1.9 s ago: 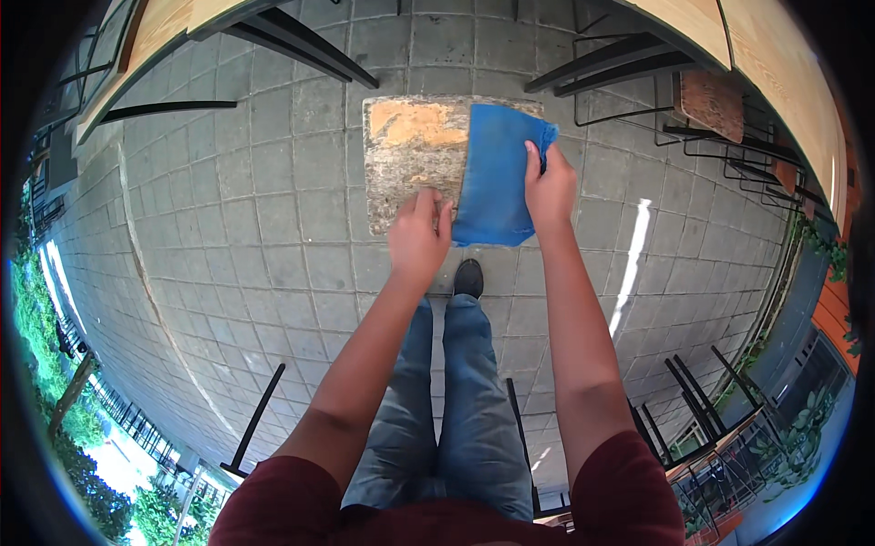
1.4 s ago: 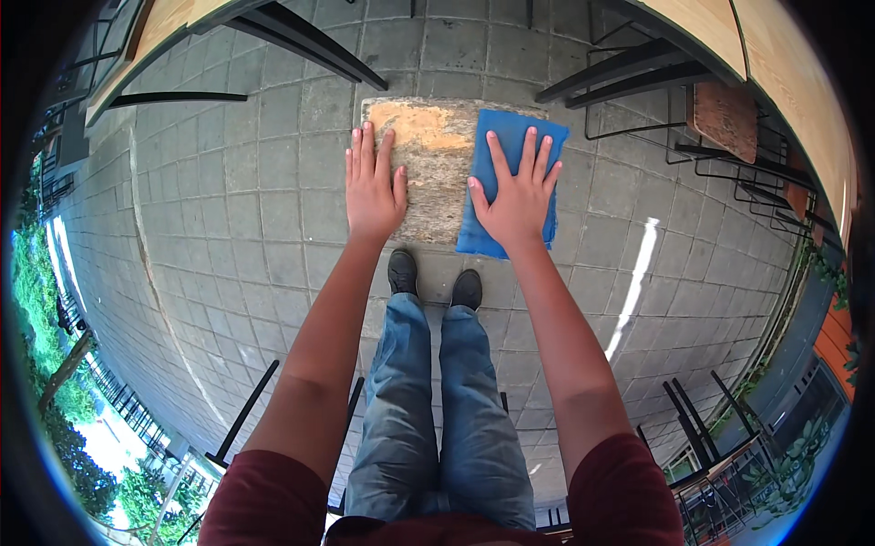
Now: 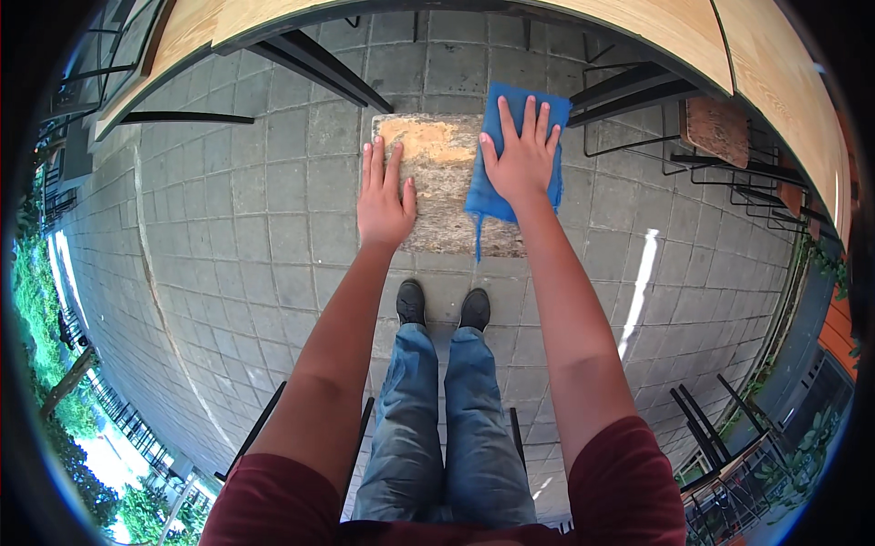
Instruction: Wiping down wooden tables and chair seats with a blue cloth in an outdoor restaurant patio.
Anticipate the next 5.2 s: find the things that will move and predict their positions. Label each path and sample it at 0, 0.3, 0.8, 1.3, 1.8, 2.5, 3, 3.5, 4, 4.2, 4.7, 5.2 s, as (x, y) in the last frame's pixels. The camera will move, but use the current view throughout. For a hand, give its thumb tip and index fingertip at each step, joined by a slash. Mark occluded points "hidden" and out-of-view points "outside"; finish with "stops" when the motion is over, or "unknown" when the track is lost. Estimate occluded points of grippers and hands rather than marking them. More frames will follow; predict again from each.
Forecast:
blue cloth: (518, 154) (514, 191) (501, 189) (496, 184) (499, 205) (483, 168) (473, 246) (461, 156) (447, 245) (452, 237) (439, 152) (428, 233)
left hand: (407, 178)/(400, 143) (406, 178)/(398, 143) (405, 179)/(397, 144) (410, 180)/(388, 144) (401, 188)/(380, 154) (397, 187)/(375, 154) (388, 180)/(378, 156) (390, 184)/(383, 153) (385, 184)/(380, 155) (389, 183)/(383, 154) (383, 180)/(386, 154) (350, 178)/(387, 154)
right hand: (484, 135)/(502, 99) (478, 180)/(495, 140) (463, 178)/(478, 138) (462, 171)/(474, 130) (466, 198)/(481, 158) (447, 158)/(460, 119) (439, 242)/(449, 204) (426, 144)/(432, 106) (414, 246)/(420, 207) (415, 248)/(423, 210) (403, 141)/(407, 104) (394, 245)/(395, 209)

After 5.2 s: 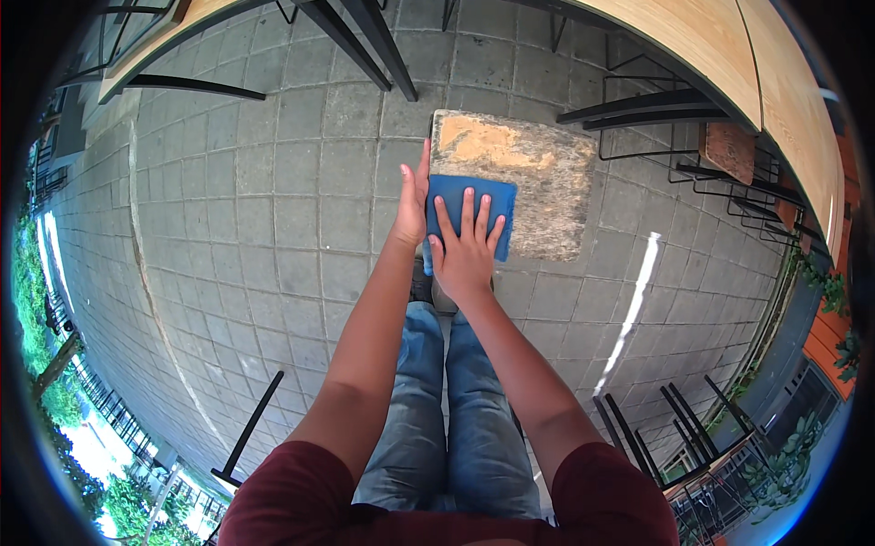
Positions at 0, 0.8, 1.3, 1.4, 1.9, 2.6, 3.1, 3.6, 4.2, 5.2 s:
blue cloth: (469, 222) (477, 240) (505, 162) (514, 150) (508, 236) (534, 153) (527, 243) (557, 158) (553, 245) (493, 155)
left hand: (397, 160)/(429, 140) (427, 161)/(426, 139) (441, 169)/(425, 141) (444, 169)/(426, 143) (470, 197)/(461, 156) unknown
right hand: (432, 233)/(437, 196) (445, 240)/(448, 204) (472, 147)/(479, 109) (479, 130)/(487, 94) (477, 231)/(487, 194) (501, 131)/(514, 93) (496, 255)/(508, 218) (527, 132)/(541, 102) (522, 253)/(534, 219) (465, 118)/(481, 109)

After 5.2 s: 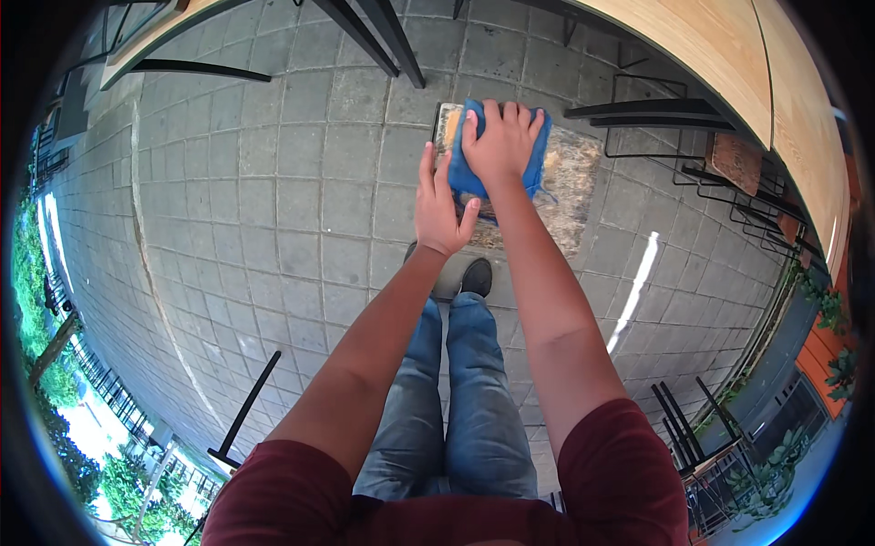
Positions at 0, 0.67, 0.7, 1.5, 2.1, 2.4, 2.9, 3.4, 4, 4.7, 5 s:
blue cloth: (499, 150) (446, 202) (448, 210) (575, 256) (474, 145) (531, 154) (585, 173) (563, 249) (416, 253) (440, 458) (479, 451)
left hand: (479, 196)/(449, 151) (368, 175)/(372, 169) (367, 170)/(369, 165) (436, 154)/(426, 162) (435, 163)/(423, 168) (436, 162)/(424, 169) (435, 160)/(425, 171) (435, 158)/(425, 168) (431, 160)/(427, 152) (446, 394)/(456, 349) (463, 367)/(481, 277)
right hand: (473, 112)/(489, 103) (418, 204)/(418, 184) (414, 218)/(415, 200) (562, 273)/(557, 255) (426, 124)/(430, 102) (492, 120)/(498, 107) (571, 149)/(588, 129) (557, 237)/(577, 216) (407, 279)/(408, 251) (473, 409)/(496, 365) (553, 370)/(545, 308)

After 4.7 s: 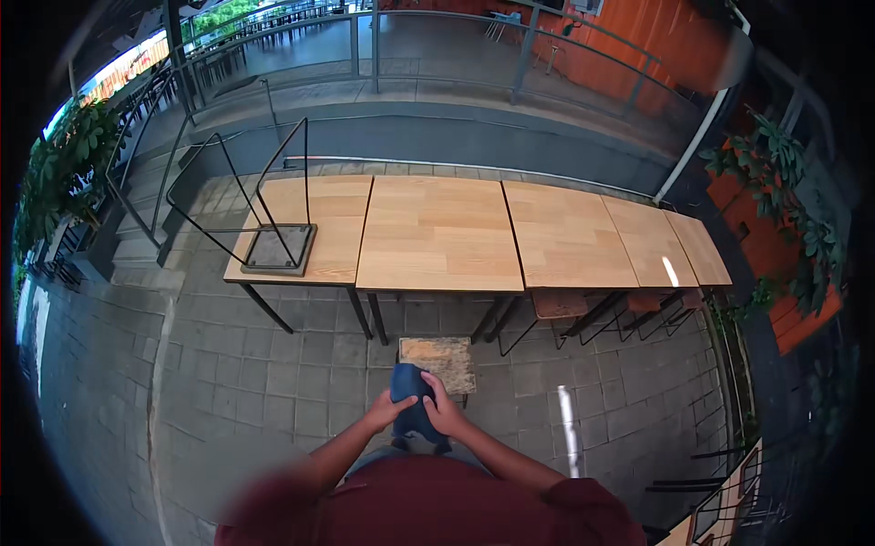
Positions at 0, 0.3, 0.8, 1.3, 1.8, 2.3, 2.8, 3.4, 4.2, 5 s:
blue cloth: (414, 401) (422, 380) (447, 363) (474, 301) (464, 271) stops
stool with worn, peeling wooden seat: (437, 364) (437, 364) (437, 364) (437, 364) (437, 364) (437, 364) (436, 374) (436, 343) hidden (433, 307)
left hand: (414, 397)/(416, 391) (412, 360)/(415, 352) (426, 356)/(425, 351) (428, 327)/(430, 330) (429, 324)/(431, 327) (414, 372)/(414, 370) (398, 379)/(399, 385) (400, 343)/(398, 347) (381, 353)/(382, 342) (424, 367)/(427, 349)
right hand: (424, 395)/(424, 372) (439, 367)/(437, 363) (467, 354)/(473, 340) (482, 296)/(486, 286) (474, 267)/(482, 256) (467, 361)/(467, 361) (472, 376)/(472, 384) (469, 340)/(470, 350) (450, 349)/(458, 339) (428, 368)/(418, 354)

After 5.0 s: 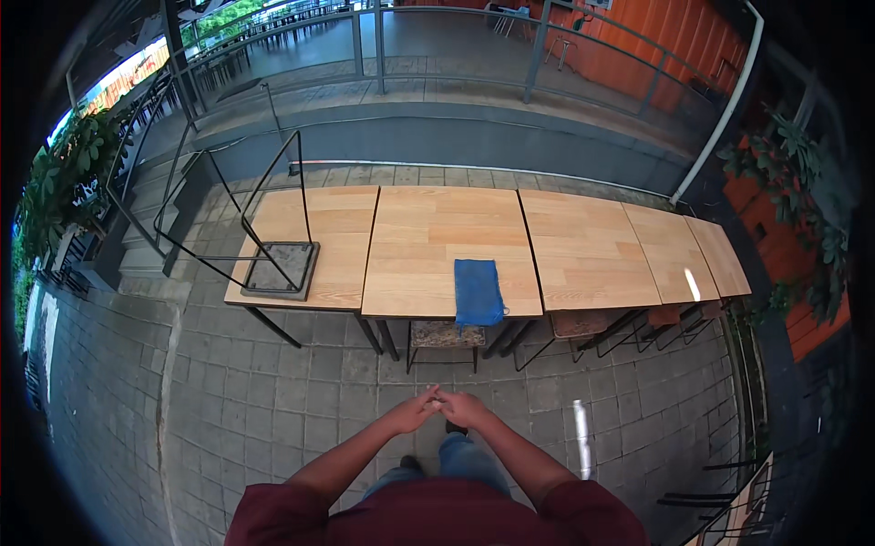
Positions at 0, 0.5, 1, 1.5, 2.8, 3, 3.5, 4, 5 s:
blue cloth: (479, 292) (479, 292) (479, 292) (480, 288) (516, 273) (493, 272) (517, 278) (483, 289) (486, 285)
left hand: (434, 403)/(437, 382) (391, 399)/(401, 390) (409, 344)/(413, 334) (403, 322)/(402, 302) (396, 310)/(390, 288) (394, 310)/(388, 289) (399, 321)/(399, 296) (399, 320)/(394, 297) (382, 309)/(375, 288)
right hand: (439, 402)/(428, 387) (481, 404)/(477, 393) (483, 341)/(486, 325) (468, 316)/(465, 292) (498, 291)/(507, 269) (475, 290)/(482, 268) (502, 295)/(506, 273) (468, 313)/(470, 287) (475, 307)/(483, 285)

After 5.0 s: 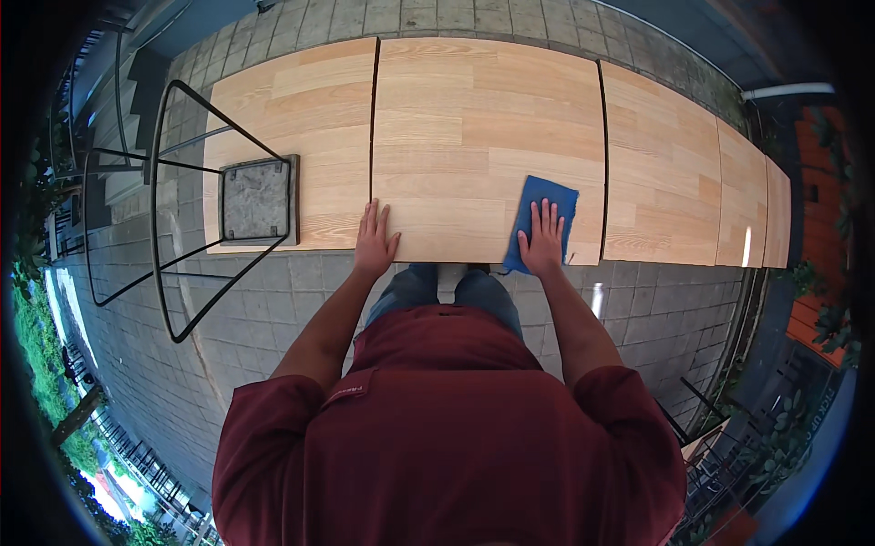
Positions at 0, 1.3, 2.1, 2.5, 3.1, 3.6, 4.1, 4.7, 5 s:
blue cloth: (541, 225) (469, 199) (450, 197) (488, 212) (440, 214) (451, 184) (437, 221) (411, 169) (452, 184)
right hand: (518, 229)/(534, 200) (449, 205)/(448, 174) (429, 211)/(428, 177) (463, 228)/(469, 191) (422, 234)/(420, 197) (427, 197)/(435, 161) (423, 239)/(420, 202) (396, 187)/(394, 151) (433, 200)/(434, 163)

